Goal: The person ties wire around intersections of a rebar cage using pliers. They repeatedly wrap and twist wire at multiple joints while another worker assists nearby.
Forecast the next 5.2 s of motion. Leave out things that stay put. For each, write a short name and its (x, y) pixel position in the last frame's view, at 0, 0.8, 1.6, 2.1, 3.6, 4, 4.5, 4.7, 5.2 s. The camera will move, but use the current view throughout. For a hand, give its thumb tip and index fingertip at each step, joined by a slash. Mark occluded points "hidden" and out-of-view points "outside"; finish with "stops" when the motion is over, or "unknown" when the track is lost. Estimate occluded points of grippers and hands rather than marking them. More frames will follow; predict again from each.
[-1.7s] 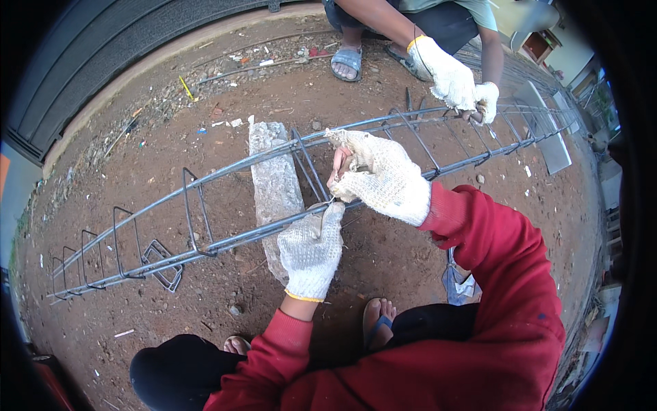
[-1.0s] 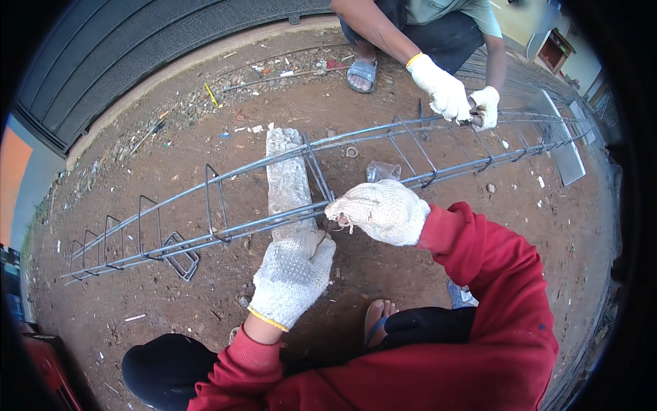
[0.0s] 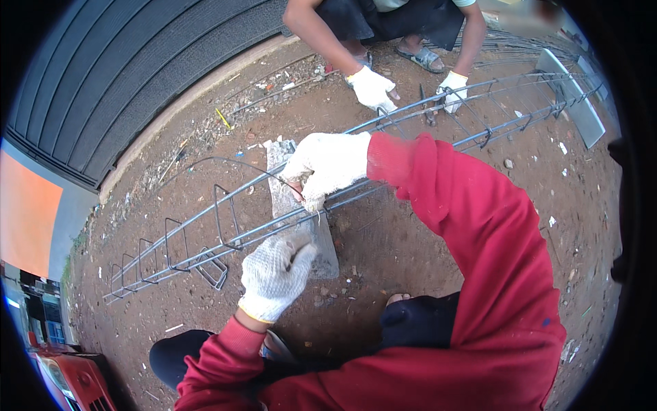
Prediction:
metal pliers with orange-banded handles: hidden hidden hidden hidden (476, 222) (478, 223) (436, 247) (392, 228) (357, 203)
thin dark tie wire: (246, 164) (277, 161) (230, 133) (279, 179) (287, 312) stops
left hand: (314, 247)/(305, 236) (312, 203)/(302, 192) (290, 226)/(291, 223) (299, 228)/(292, 229) (269, 275)/(259, 283) (361, 302)/(354, 308) (439, 263)/(433, 240) (429, 235)/(443, 225) (400, 211)/(422, 195)
right hand: (313, 205)/(304, 197) (284, 169)/(286, 164) (314, 163)/(308, 169) (315, 191)/(309, 183) (482, 226)/(480, 215) (493, 238)/(488, 224) (487, 261)/(485, 239) (390, 249)/(380, 219) (341, 198)/(328, 183)

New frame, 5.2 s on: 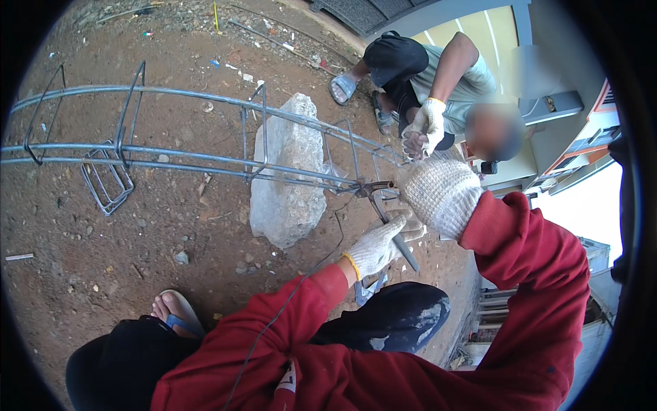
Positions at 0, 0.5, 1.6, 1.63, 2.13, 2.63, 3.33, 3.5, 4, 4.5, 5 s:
metal pliers with orange-banded handles: (384, 201) (395, 195) (420, 223) (388, 191) (400, 203) (396, 219) (414, 218) (412, 207) (405, 220) (411, 220) (409, 234)
left hand: (404, 221)/(410, 217) (422, 203)/(440, 208) (497, 68)/(490, 80) (523, 103)/(510, 108) (375, 208)/(369, 215) (382, 201)/(390, 185) (406, 180)/(399, 191) (407, 179)/(400, 196) (393, 182)/(401, 188) (404, 191)/(403, 206) (412, 219)/(418, 210)
right hand: (414, 200)/(407, 186) (422, 200)/(426, 182) (437, 216)/(437, 198) (438, 220)/(437, 201) (455, 245)/(451, 214) (421, 278)/(418, 268) (438, 262)/(466, 222) (432, 257)/(449, 208) (425, 261)/(425, 261) (423, 266)/(422, 258) (434, 259)/(446, 235)

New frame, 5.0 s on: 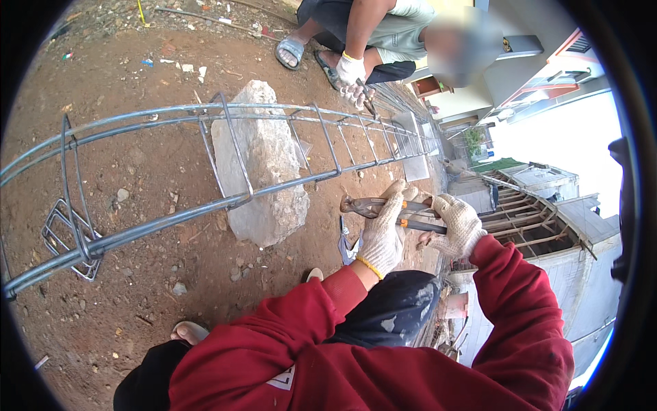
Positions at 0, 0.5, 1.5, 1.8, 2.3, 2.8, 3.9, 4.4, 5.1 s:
metal pliers with orange-banded handles: (395, 213) (338, 236) (208, 266) (206, 265) (205, 278) (206, 287) (211, 304) stops
left hand: (394, 197)/(397, 184) (348, 225)/(332, 206) (173, 279)/(181, 272) (170, 281)/(173, 277) (161, 281)/(163, 276) (170, 294)/(173, 290) (259, 281)/(263, 240) (131, 270)/(173, 209) (186, 234)/(215, 208)
right hand: (421, 231)/(428, 204) (345, 256)/(341, 240) (254, 272)/(242, 281) (257, 281)/(242, 289) (241, 284)/(237, 294) (228, 286)/(213, 277) (262, 319)/(259, 246) outside/(19, 247) (280, 336)/(266, 294)

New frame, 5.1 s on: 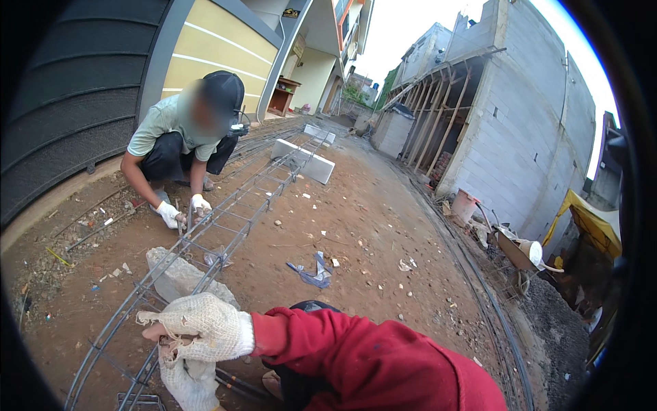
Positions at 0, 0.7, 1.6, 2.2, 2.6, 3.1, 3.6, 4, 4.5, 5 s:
thin dark tie wire: hidden hidden hidden (176, 329) (172, 315) (188, 323) (187, 318) (188, 314) (189, 302) (185, 310)
left hand: (161, 345)/(166, 328) (183, 353)/(183, 335) (215, 357)/(209, 351) (190, 343)/(188, 339) (175, 323)/(176, 319) (186, 318)/(187, 314) (184, 314)/(190, 317) (183, 315)/(192, 321) stops
right hand: (177, 346)/(156, 333) (171, 336)/(159, 325) (187, 290)/(188, 283) (182, 300)/(181, 297) (158, 301)/(160, 297) (157, 295)/(159, 292) (178, 299)/(176, 295) (212, 317)/(192, 307) (199, 309)/(185, 299) (190, 306)/(180, 303)

